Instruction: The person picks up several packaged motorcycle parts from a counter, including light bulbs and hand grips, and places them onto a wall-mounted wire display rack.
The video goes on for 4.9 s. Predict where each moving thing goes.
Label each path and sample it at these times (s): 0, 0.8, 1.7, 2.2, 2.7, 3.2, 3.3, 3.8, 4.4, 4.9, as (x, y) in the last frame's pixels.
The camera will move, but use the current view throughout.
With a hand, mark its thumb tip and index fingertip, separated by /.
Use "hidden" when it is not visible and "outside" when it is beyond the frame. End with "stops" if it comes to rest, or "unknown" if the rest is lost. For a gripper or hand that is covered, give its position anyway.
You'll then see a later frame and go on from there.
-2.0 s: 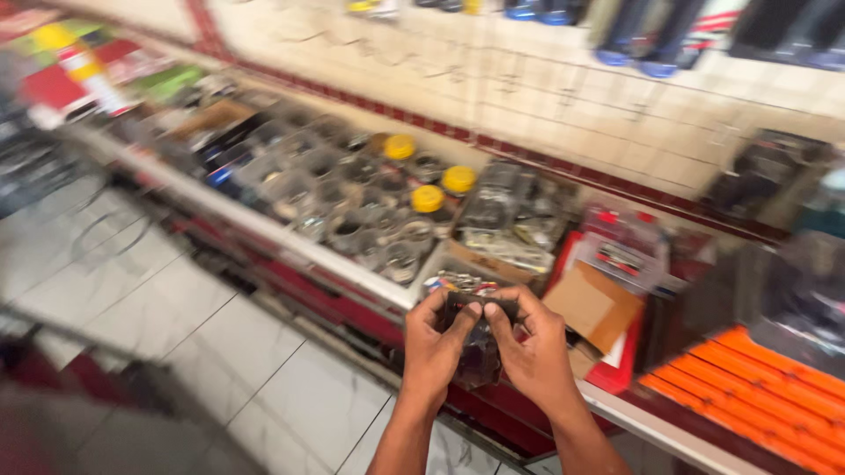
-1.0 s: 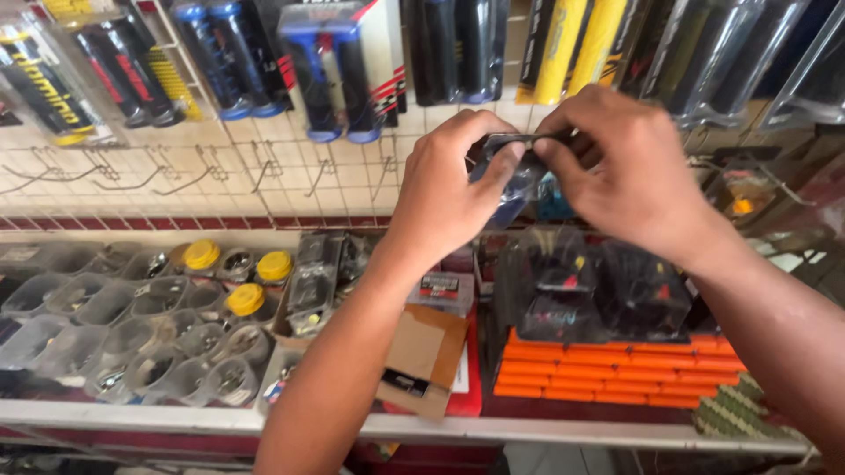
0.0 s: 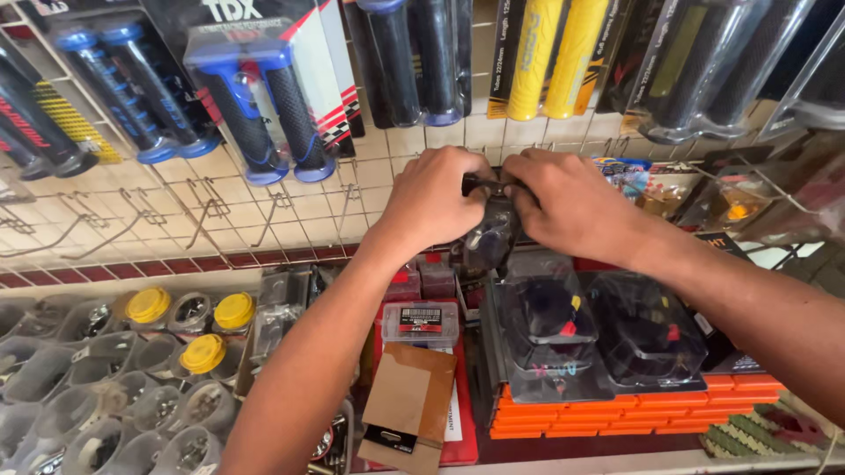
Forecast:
black blister pack: (488, 231) (491, 214) (491, 205) (479, 215) (457, 224) (457, 224) (457, 224) hidden hidden hidden
left hand: (481, 195)/(487, 185) (465, 190)/(469, 167) (462, 185)/(466, 165) (467, 216)/(459, 190) (367, 363)/(356, 330) outside outside outside unknown
right hand: (520, 194)/(508, 177) (521, 203)/(507, 181) (515, 207)/(513, 176) (527, 277)/(529, 217) (412, 422)/(400, 356) outside outside outside unknown

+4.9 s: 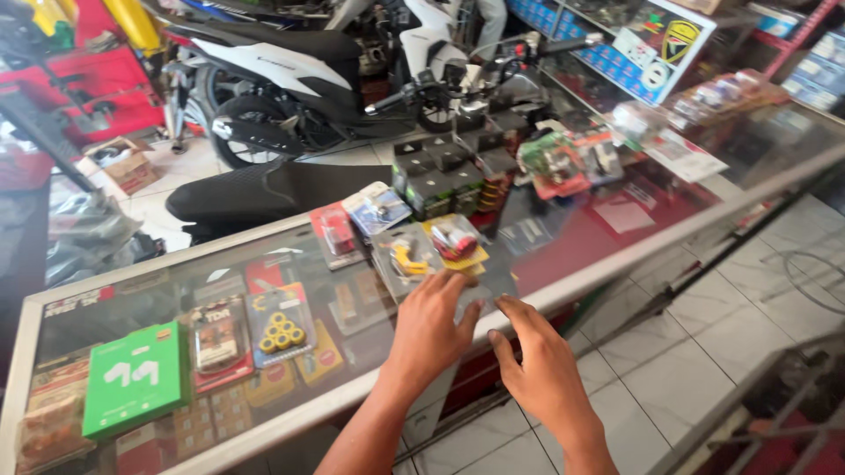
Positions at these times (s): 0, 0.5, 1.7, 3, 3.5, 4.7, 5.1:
red MBK blister pack: (335, 235) (335, 235) (329, 227) (302, 216) (339, 195) (755, 378) outside
left hand: (479, 303)/(472, 285) (366, 246)/(355, 240) (356, 229)/(306, 235) (323, 224)/(290, 224) (359, 206)/(325, 195) (745, 342)/(769, 353) outside
right hand: (494, 333)/(499, 298) (392, 258)/(390, 236) (360, 226)/(370, 213) (355, 220)/(370, 201) (359, 208)/(370, 168) (802, 427)/(772, 397) outside

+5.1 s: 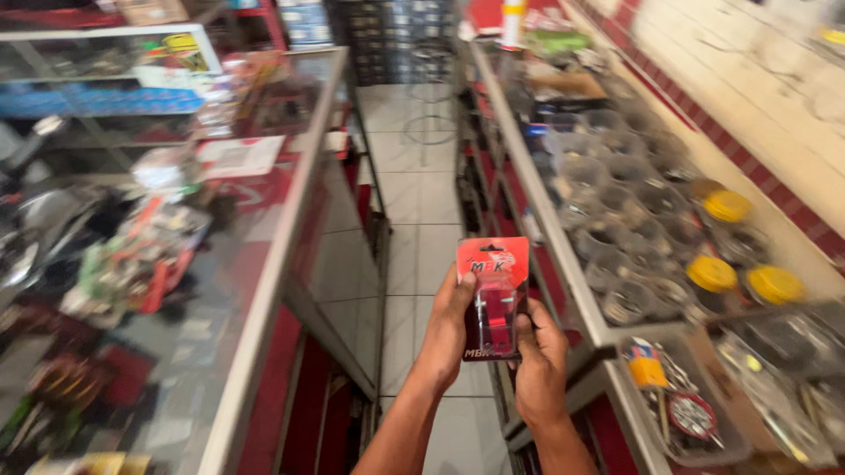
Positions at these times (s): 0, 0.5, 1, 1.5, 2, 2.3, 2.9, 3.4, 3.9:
red MBK blister pack: (492, 298) (594, 290) (675, 274) outside outside outside outside outside outside
left hand: (467, 270)/(491, 263) (617, 239)/(616, 233) (714, 228)/(713, 225) outside outside outside outside outside outside
right hand: (523, 311)/(505, 297) (629, 304)/(611, 295) (698, 282)/(705, 280) outside outside outside outside outside outside

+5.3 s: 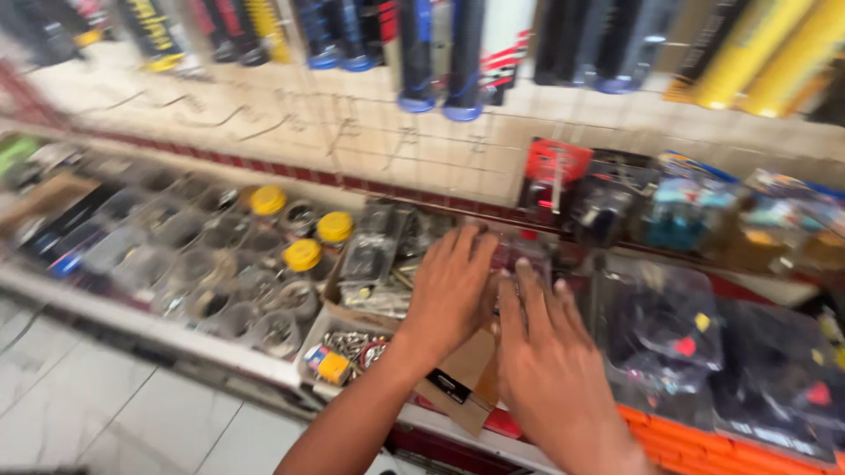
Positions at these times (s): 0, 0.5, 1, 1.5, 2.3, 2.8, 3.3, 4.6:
left hand: (493, 277)/(492, 239) (354, 418)/(339, 374) outside outside unknown
right hand: (508, 338)/(511, 274) (379, 442)/(359, 376) outside outside unknown

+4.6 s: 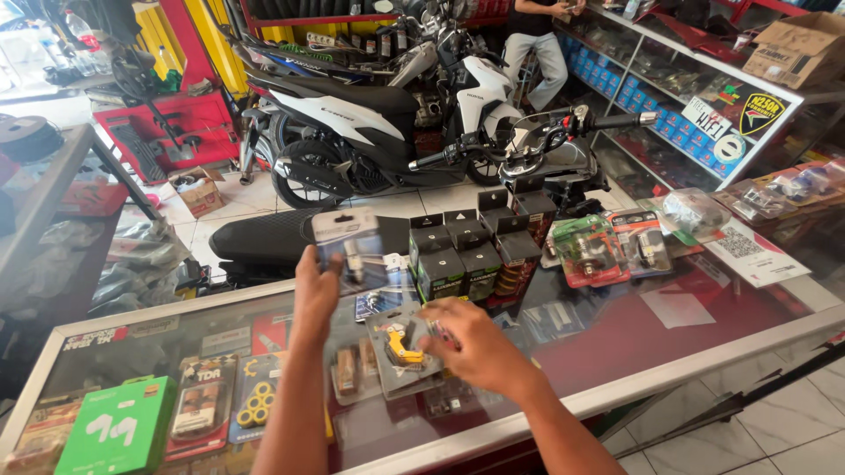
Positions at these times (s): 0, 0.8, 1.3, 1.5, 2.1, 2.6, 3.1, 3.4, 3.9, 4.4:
white and blue light bulb pack: (350, 251) (529, 386) outside outside outside hidden hidden hidden hidden hidden
left hand: (339, 255)/(337, 258) (530, 359)/(533, 350) outside outside outside unknown
right hand: (420, 340)/(421, 312) (559, 393)/(550, 383) outside outside outside unknown

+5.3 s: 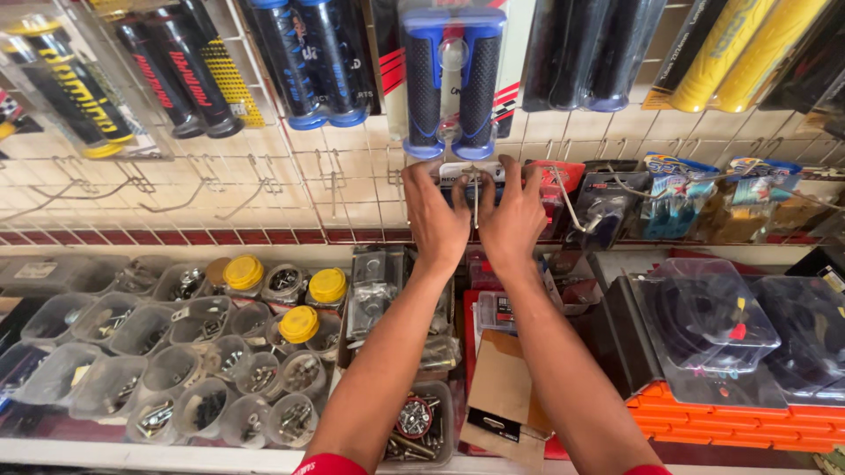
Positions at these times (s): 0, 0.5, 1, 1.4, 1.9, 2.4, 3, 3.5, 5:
left hand: (462, 179)/(436, 161) (452, 240)/(432, 210) (343, 454)/(307, 422) outside unknown
right hand: (487, 177)/(504, 155) (477, 239)/(494, 214) (362, 453)/(347, 412) outside outside unknown

